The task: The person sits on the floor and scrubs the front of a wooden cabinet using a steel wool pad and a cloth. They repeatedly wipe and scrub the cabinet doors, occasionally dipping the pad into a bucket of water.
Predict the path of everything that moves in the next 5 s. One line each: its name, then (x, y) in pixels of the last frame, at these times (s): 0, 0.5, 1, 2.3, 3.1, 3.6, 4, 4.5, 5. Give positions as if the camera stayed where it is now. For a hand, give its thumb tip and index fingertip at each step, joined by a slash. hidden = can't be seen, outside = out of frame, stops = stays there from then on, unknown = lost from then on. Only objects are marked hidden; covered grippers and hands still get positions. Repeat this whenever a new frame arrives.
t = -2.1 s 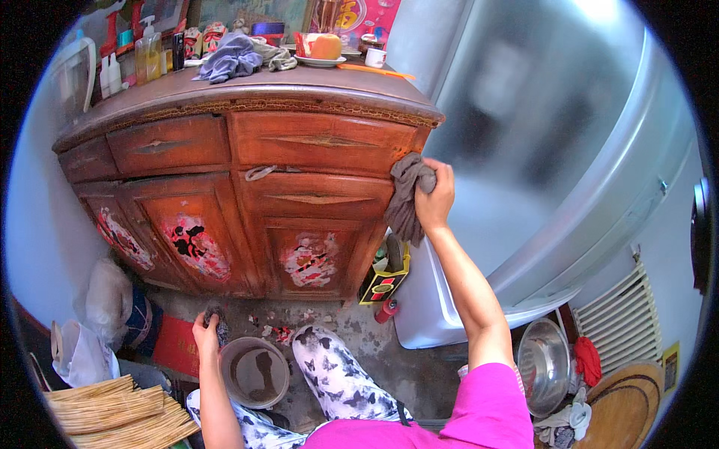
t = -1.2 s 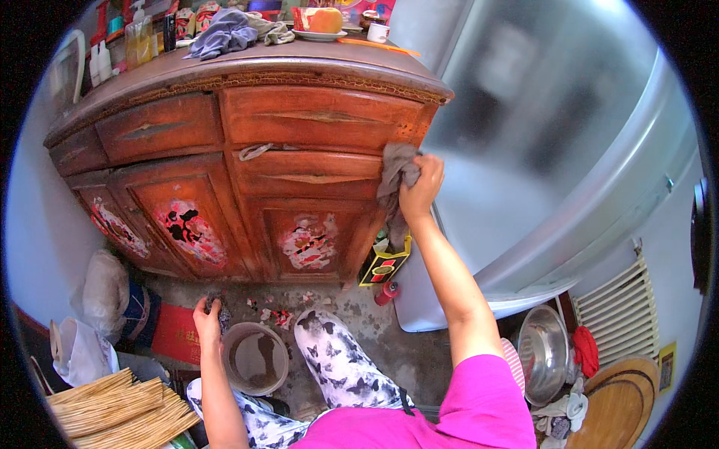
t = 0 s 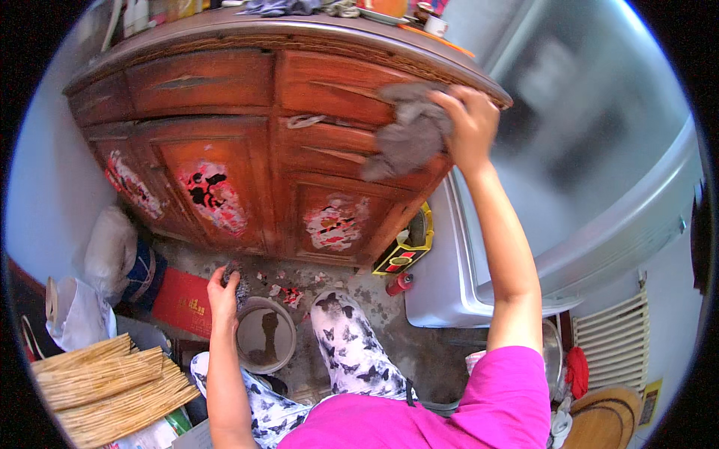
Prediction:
gray-brown cloth: (409, 132) (309, 135) (431, 176) (366, 187) (345, 193) (346, 192) (346, 199) (385, 213) (402, 242)
steel wool pad: (235, 281) (234, 278) (238, 278) (383, 144) (331, 129) (324, 126) (352, 129) (383, 133) (411, 138)
wooden drawer: (343, 154) (343, 154) (343, 154) (355, 163) (350, 164) (347, 160) (346, 162) (365, 160) (365, 160)
left hand: (237, 273)/(235, 265) (235, 269)/(231, 262) (241, 269)/(237, 261) (363, 150)/(369, 142) (318, 148)/(322, 138) (309, 138)/(314, 123) (233, 140)/(239, 126) (257, 135)/(267, 119) (424, 170)/(426, 164)
right hand: (447, 113)/(436, 95) (330, 132)/(319, 121) (443, 180)/(441, 156) (367, 180)/(364, 168) (358, 186)/(353, 165) (357, 183)/(356, 162) (359, 186)/(353, 163) (406, 206)/(403, 181) (421, 231)/(427, 215)

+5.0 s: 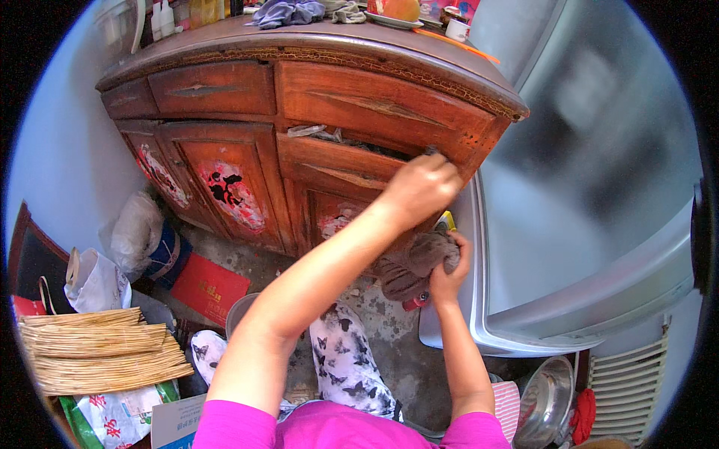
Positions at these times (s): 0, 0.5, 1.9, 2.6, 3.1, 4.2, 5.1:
gray-brown cloth: (418, 263) (495, 209) (491, 218) (511, 229) (367, 218) (476, 177) (448, 220)
steel wool pad: (433, 154) (511, 159) (257, 273) (258, 278) (256, 281) stops
wooden drawer: (354, 176) (354, 176) (354, 176) (354, 176) (367, 167) (361, 165) (361, 165)
left hand: (444, 189)/(447, 183) (478, 158)/(496, 146) (253, 267)/(256, 257) (255, 271)/(258, 261) (253, 272)/(255, 261) stops
right hand: (439, 253)/(447, 237) (503, 197)/(521, 195) (493, 212)/(504, 197) (512, 229)/(524, 214) (390, 203)/(380, 195) (492, 182)/(501, 161) (473, 207)/(482, 201)

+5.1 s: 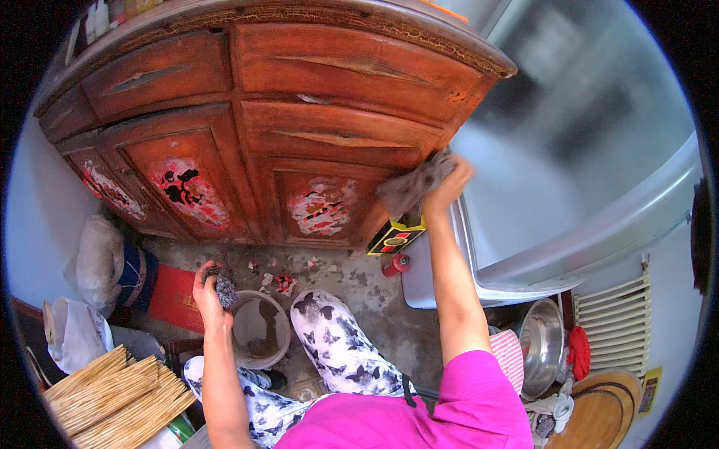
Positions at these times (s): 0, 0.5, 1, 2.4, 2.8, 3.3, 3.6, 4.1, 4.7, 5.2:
gray-brown cloth: (416, 183) (419, 124) (283, 159) (247, 153) (402, 166) (259, 168) (377, 170) (272, 164) (372, 175) (417, 173)
left hand: (216, 277)/(214, 263) (213, 280)/(209, 265) (212, 279)/(208, 264) (204, 286)/(203, 271) (209, 289)/(208, 272) (209, 282)/(209, 267) (207, 286)/(207, 270) (207, 281)/(206, 266) (209, 273)/(211, 261) (214, 282)/(215, 269)
right hand: (441, 166)/(450, 159) (407, 159)/(405, 132) (330, 152)/(310, 136) (280, 147)/(267, 134) (418, 163)/(406, 140) (297, 154)/(277, 138) (391, 160)/(384, 136) (316, 146)/(299, 131) (381, 169)/(382, 151) (418, 180)/(415, 167)

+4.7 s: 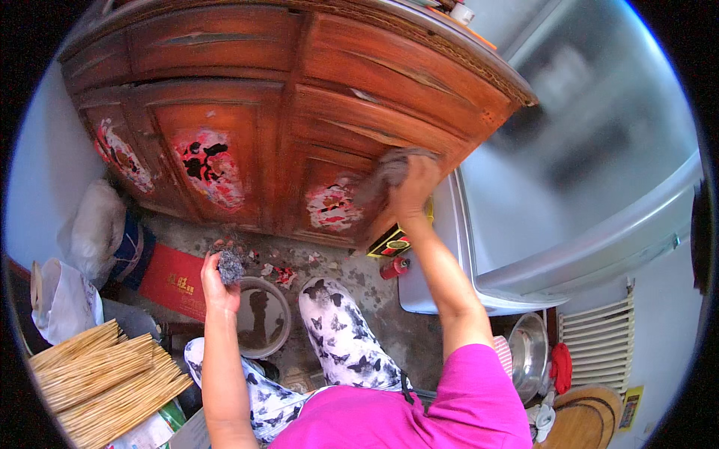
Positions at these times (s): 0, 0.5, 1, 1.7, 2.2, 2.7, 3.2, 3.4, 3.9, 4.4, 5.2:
gray-brown cloth: (389, 175) (430, 178) (280, 139) (306, 142) (150, 125) (207, 119) (261, 252) (261, 249) (269, 250) (261, 255) (255, 252)
steel wool pad: (229, 266) (230, 276) (229, 274) (240, 274) (242, 272) (223, 243) (163, 93) (141, 98) (195, 88) (152, 93) (190, 90)
left hand: (215, 253)/(219, 241) (219, 263)/(221, 250) (219, 261)/(220, 248) (226, 260)/(227, 246) (229, 259)/(230, 247) (223, 230)/(210, 220) (160, 105)/(154, 87) (142, 101)/(134, 87) (177, 98)/(174, 79) (153, 109)/(149, 87) (172, 96)/(179, 80)
right hand: (397, 170)/(401, 154) (430, 185)/(429, 172) (288, 155)/(279, 136) (324, 142)/(312, 126) (160, 103)/(143, 95) (240, 113)/(205, 103) (281, 246)/(256, 226) (283, 245)/(259, 226) (291, 244)/(268, 224) (285, 248)/(262, 229) (278, 250)/(254, 230)

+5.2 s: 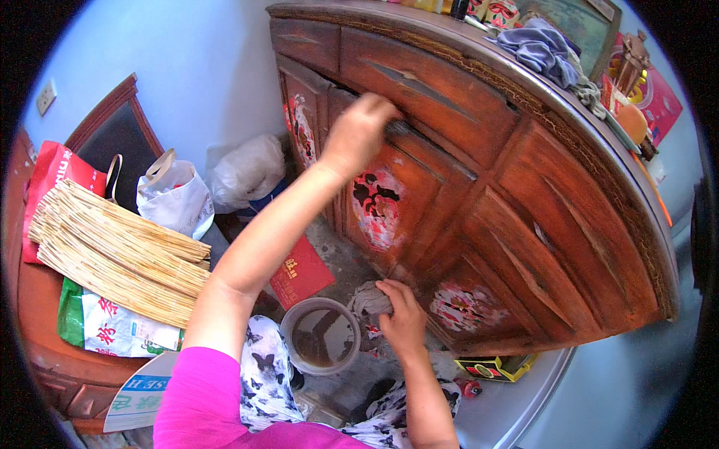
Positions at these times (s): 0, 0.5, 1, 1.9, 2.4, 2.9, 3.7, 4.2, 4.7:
steel wool pad: (395, 126) (428, 147) (364, 94) (444, 162) (455, 166) (463, 172) (441, 159) (460, 167) (462, 173)
left hand: (376, 121)/(388, 109) (400, 141)/(412, 132) (367, 97)/(355, 85) (417, 155)/(435, 141) (428, 163)/(447, 150) (436, 166)/(451, 157) (423, 160)/(434, 148) (446, 176)/(462, 167) (438, 172)/(459, 162)
right hand: (389, 312)/(382, 284) (376, 311)/(370, 283) stops

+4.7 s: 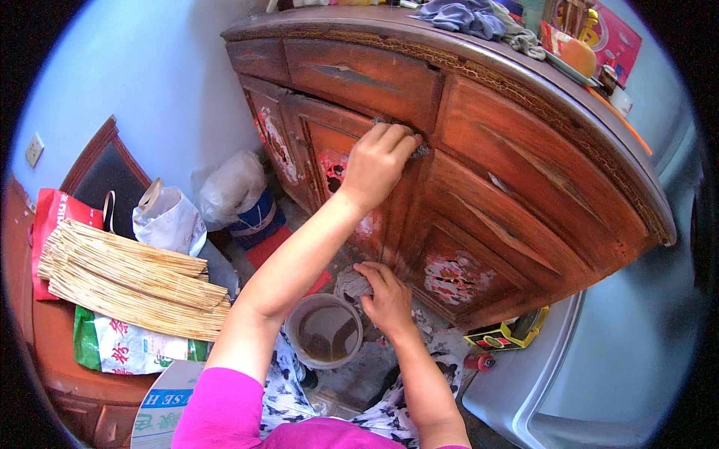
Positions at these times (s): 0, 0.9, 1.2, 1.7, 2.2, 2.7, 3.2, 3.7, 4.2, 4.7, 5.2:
steel wool pad: (416, 145) (303, 104) (321, 105) (319, 109) (326, 109) (316, 108) (377, 136) (410, 154) (404, 145) (420, 157) (420, 158)
left hand: (393, 149)/(410, 135) (296, 107)/(301, 93) (307, 114)/(313, 98) (312, 118)/(315, 100) (316, 119)/(321, 102) (313, 121)/(319, 103) (374, 143)/(386, 129) (388, 152)/(404, 137) (385, 152)/(403, 136) (395, 160)/(413, 139) (404, 172)/(418, 155)

